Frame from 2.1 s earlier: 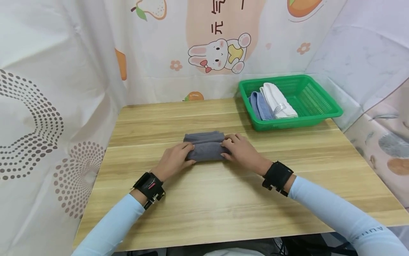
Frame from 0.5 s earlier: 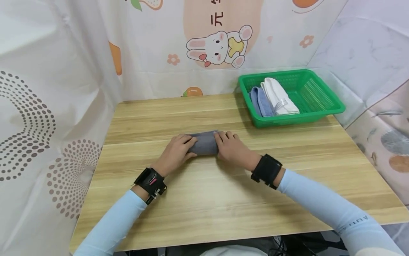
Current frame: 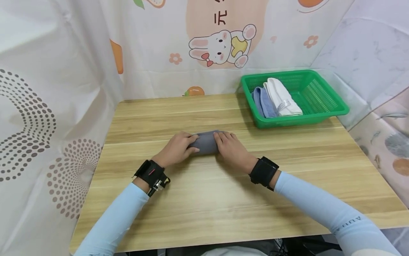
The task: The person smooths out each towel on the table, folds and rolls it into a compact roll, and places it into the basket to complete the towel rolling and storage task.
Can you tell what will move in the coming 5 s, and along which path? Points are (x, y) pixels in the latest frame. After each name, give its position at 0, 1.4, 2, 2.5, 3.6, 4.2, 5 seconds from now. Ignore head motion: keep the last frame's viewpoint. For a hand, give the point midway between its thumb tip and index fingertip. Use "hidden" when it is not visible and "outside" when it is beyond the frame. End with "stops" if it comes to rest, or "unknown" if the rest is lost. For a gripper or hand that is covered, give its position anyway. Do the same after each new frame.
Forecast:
dark gray towel: (206, 143) (205, 139) (203, 137) (203, 142) (217, 135) (276, 88) (278, 91)
left hand: (202, 144) (205, 140) (206, 138) (204, 144) (212, 134) (269, 123) (276, 125)
right hand: (220, 143) (210, 137) (208, 136) (209, 143) (232, 134) (292, 97) (295, 99)

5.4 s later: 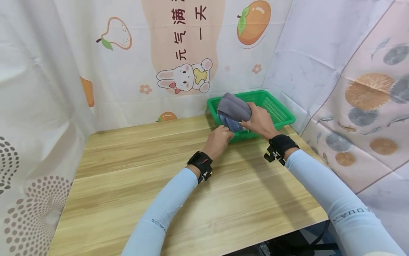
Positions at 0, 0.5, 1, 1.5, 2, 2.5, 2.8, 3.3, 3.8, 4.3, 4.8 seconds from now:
dark gray towel: (235, 107) (233, 109) (235, 107) (240, 105) (246, 103) (253, 102) (257, 101) (260, 102) (260, 102) (259, 104) (258, 106)
right hand: (249, 113) (246, 113) (248, 112) (254, 110) (260, 109) (266, 106) (270, 106) (271, 106) (273, 106) (271, 110) (271, 113)

